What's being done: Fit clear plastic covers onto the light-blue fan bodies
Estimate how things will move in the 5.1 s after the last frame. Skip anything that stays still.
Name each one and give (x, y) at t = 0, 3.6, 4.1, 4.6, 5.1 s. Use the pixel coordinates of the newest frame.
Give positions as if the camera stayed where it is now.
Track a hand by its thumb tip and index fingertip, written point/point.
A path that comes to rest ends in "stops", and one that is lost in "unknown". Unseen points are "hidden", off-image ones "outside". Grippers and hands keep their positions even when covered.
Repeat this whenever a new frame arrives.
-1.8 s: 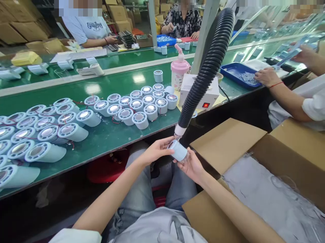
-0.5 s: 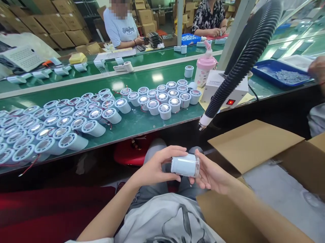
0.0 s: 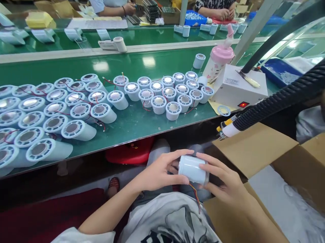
light-blue fan body: (192, 169) (172, 64) stops
clear plastic cover: (194, 170) (172, 65) stops
light-blue fan body: (117, 99) (152, 155) (176, 187) (183, 170) (189, 174)
clear plastic cover: hidden (216, 180) (195, 162) (187, 172) (191, 174)
left hand: (192, 186)/(195, 153) (147, 138)/(161, 154) (191, 173)/(187, 181) (191, 180)/(189, 165) (189, 190)/(196, 160)
right hand: (201, 184)/(199, 167) (217, 183)/(214, 168) (197, 172)/(187, 165) (193, 176)/(193, 183) (203, 172)/(205, 180)

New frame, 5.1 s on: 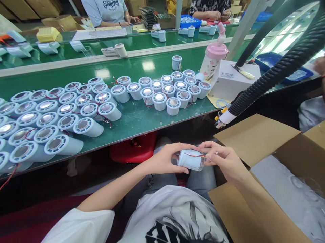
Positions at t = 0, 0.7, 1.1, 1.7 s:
left hand: (191, 174)/(196, 148) (190, 183)/(196, 147) (189, 184)/(197, 149) (187, 185)/(196, 151)
right hand: (203, 156)/(205, 164) (202, 175)/(199, 156) (203, 173)/(200, 156) (203, 157)/(198, 161)

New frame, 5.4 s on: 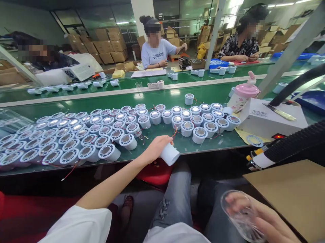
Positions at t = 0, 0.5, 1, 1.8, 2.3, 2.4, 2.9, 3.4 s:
light-blue fan body: (169, 154) (208, 190) (217, 191) (221, 197) (222, 199) (222, 200) (224, 203) (224, 204)
clear plastic cover: (243, 216) (223, 196) (218, 194) (224, 201) (224, 202) (224, 203) (226, 206) (227, 207)
left hand: (173, 139)/(173, 148) (218, 198)/(216, 188) (216, 214)/(224, 183) (220, 221)/(228, 183) (219, 224)/(230, 186) (219, 225)/(230, 187) (218, 228)/(232, 188) (221, 225)/(231, 191)
right hand: (252, 215)/(236, 215) (224, 207)/(219, 205) (233, 191)/(239, 206) (232, 217)/(230, 194) (235, 209)/(230, 192) (236, 206)/(230, 192) (240, 193)/(229, 202) (234, 191)/(225, 217)

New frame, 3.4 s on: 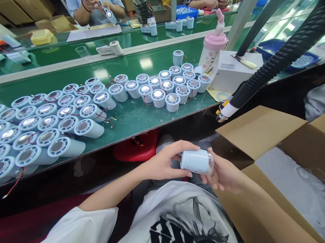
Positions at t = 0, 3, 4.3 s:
light-blue fan body: (196, 161) (182, 68) (182, 68)
clear plastic cover: (199, 162) (182, 69) (182, 69)
light-blue fan body: (89, 128) (133, 159) (195, 162)
clear plastic cover: hidden (200, 193) (201, 164)
left hand: (193, 179)/(200, 149) (118, 148)/(137, 160) (202, 181)/(201, 150)
right hand: (204, 148)/(198, 170) (200, 191)/(194, 187) (208, 172)/(203, 164)

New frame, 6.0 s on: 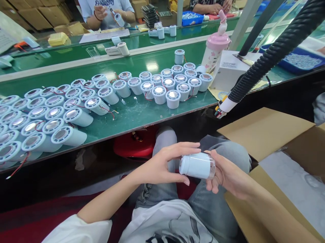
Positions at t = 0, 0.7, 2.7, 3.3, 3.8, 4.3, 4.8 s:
light-blue fan body: (196, 165) (192, 160) (177, 55) stops
clear plastic cover: (200, 166) (194, 161) (145, 60) stops
light-blue fan body: (96, 105) (96, 105) (93, 110) (142, 142) (184, 155) (188, 153) (187, 159)
clear plastic cover: hidden hidden hidden (191, 161) (195, 158) (192, 154) (192, 160)
left hand: (192, 190)/(203, 152) (193, 172)/(193, 144) (98, 117)/(101, 101) (132, 123)/(146, 134) (192, 167)/(191, 148) (190, 166)/(190, 141) (183, 180)/(193, 145)
right hand: (208, 149)/(201, 165) (201, 175)/(197, 160) unknown

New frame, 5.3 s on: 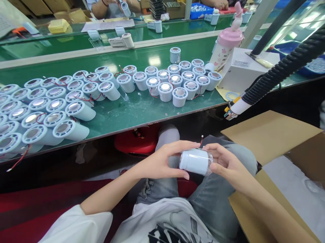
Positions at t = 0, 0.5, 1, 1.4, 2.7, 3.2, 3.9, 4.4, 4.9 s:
light-blue fan body: (194, 161) (196, 163) (197, 164) (196, 160) hidden (153, 45) stops
clear plastic cover: (199, 162) (200, 164) (200, 165) (198, 161) hidden (153, 46) stops
light-blue fan body: (109, 90) (109, 90) (109, 90) (109, 90) (109, 90) (120, 95) (181, 154) (193, 153) (194, 153)
clear plastic cover: hidden hidden hidden hidden hidden hidden (200, 142) (200, 155) (199, 154)
right hand: (206, 164)/(203, 152) (208, 151)/(203, 159) (208, 148)/(195, 174) (204, 173)/(201, 149) unknown

